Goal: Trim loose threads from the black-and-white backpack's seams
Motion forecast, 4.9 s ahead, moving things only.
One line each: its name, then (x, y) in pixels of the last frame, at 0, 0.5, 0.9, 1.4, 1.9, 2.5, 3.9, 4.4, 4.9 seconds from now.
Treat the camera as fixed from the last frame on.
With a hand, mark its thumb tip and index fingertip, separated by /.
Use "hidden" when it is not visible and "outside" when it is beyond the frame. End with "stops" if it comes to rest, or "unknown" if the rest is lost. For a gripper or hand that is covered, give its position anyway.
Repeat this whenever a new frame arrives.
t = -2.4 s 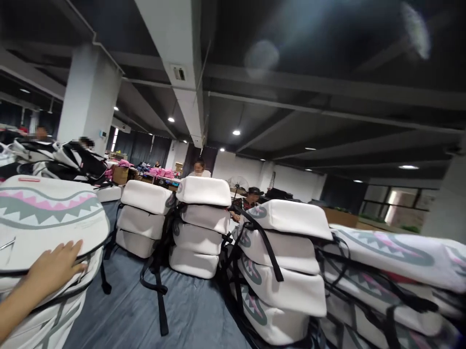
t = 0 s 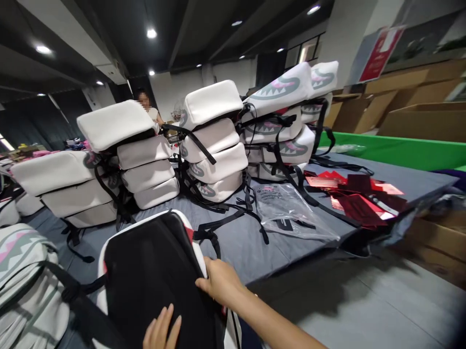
black-and-white shark-print backpack: (157, 286) (140, 278) (168, 246) (149, 259) (154, 274) (146, 278) (150, 258) stops
green pen-shaped tool: (224, 289) (242, 291) (226, 280) (199, 261) (204, 274) (218, 267) hidden hidden (213, 240)
right hand: (200, 280)/(203, 268) (195, 291)/(201, 272) (202, 262)/(199, 245) (193, 247)/(186, 246) (190, 271)/(185, 260) (202, 260)/(203, 263) unknown

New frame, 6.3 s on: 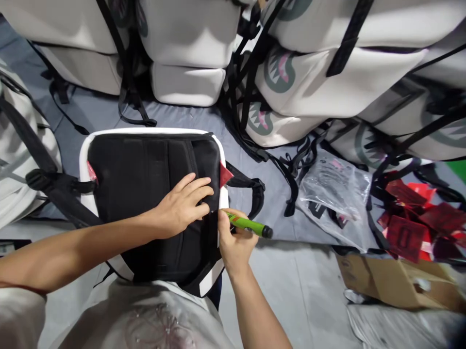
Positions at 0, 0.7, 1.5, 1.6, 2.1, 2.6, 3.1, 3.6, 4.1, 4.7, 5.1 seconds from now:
black-and-white shark-print backpack: (154, 204) (150, 195) (149, 192) (148, 192) (149, 191) (155, 222) outside (157, 319) (171, 274) (175, 252) (172, 248)
green pen-shaped tool: (246, 224) (242, 218) (248, 214) (242, 214) (247, 213) (237, 216) hidden (214, 283) (219, 285) (218, 222) (213, 226)
left hand: (205, 211)/(202, 211) (205, 209)/(203, 209) (203, 210)/(202, 209) (203, 210)/(202, 209) (204, 209)/(204, 208) (200, 213)/(200, 200) (199, 303)/(163, 326) (171, 212)/(194, 165) (182, 213)/(215, 160) (191, 198)/(206, 160) (191, 196)/(198, 168)

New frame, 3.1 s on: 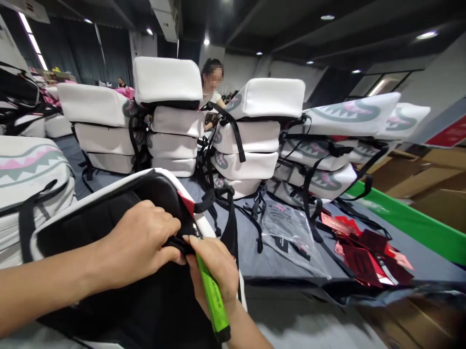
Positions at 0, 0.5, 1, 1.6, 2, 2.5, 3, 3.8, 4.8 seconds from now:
black-and-white shark-print backpack: (135, 267) (157, 304) (165, 286) (167, 279) (164, 277) (164, 274) (161, 274) stops
green pen-shaped tool: (213, 296) (192, 265) (197, 275) (195, 239) (193, 244) stops
left hand: (182, 252)/(168, 248) (167, 231)/(178, 202) (172, 245)/(191, 204) (179, 233)/(187, 206) (179, 233)/(183, 213) (179, 229)/(182, 214) stops
right hand: (193, 255)/(190, 238) (180, 252)/(174, 241) (183, 264)/(181, 248) (183, 238)/(187, 238) (189, 247)/(183, 244) (185, 248)/(176, 245) (184, 247)/(178, 244) (182, 240)/(182, 244) (184, 242)/(182, 241)

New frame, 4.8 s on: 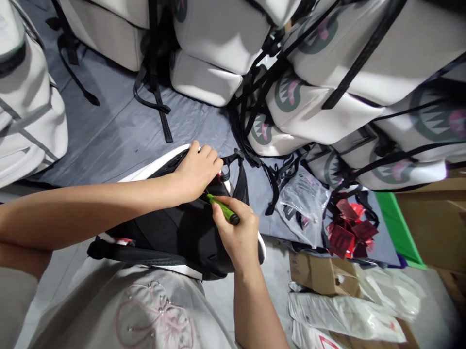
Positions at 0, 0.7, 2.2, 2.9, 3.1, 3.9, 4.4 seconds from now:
black-and-white shark-print backpack: (178, 219) (186, 227) (199, 227) (196, 226) (196, 226) (196, 225) (193, 222)
green pen-shaped tool: (223, 209) (224, 208) (205, 190) (204, 188) (204, 188) (206, 189) (201, 187)
left hand: (206, 177)/(213, 163) (186, 185)/(215, 147) (181, 165)/(210, 147) stops
right hand: (216, 204)/(213, 201) (217, 204)/(215, 198) (199, 187)/(196, 180) (200, 189)/(195, 177) (198, 189)/(194, 177) stops

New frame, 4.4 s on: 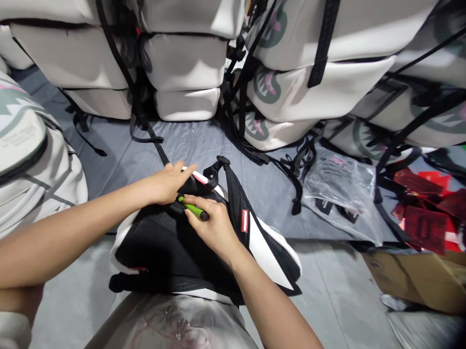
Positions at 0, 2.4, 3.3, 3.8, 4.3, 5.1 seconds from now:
black-and-white shark-print backpack: (198, 244) (199, 228) (196, 258) (187, 256) (189, 259) (172, 250)
green pen-shaped tool: (193, 208) hidden (223, 195) (187, 218) (172, 199) (173, 197)
left hand: (173, 190)/(196, 166) (172, 186)/(192, 166) (174, 195)/(168, 166) (162, 214)/(154, 182) stops

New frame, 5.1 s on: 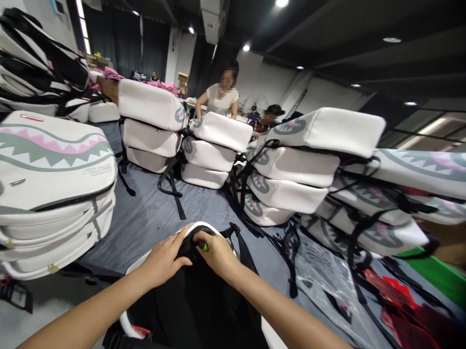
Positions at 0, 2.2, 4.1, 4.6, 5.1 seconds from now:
black-and-white shark-print backpack: (197, 301) (287, 49) (235, 98) stops
black-and-white shark-print backpack: (55, 163) (55, 163) (193, 239) (196, 247) (213, 278)
green pen-shaped tool: (203, 245) hidden hidden hidden (275, 297)
left hand: (188, 259)/(191, 227) (271, 76)/(282, 65) (158, 294)/(161, 262) (180, 298)/(178, 277) unknown

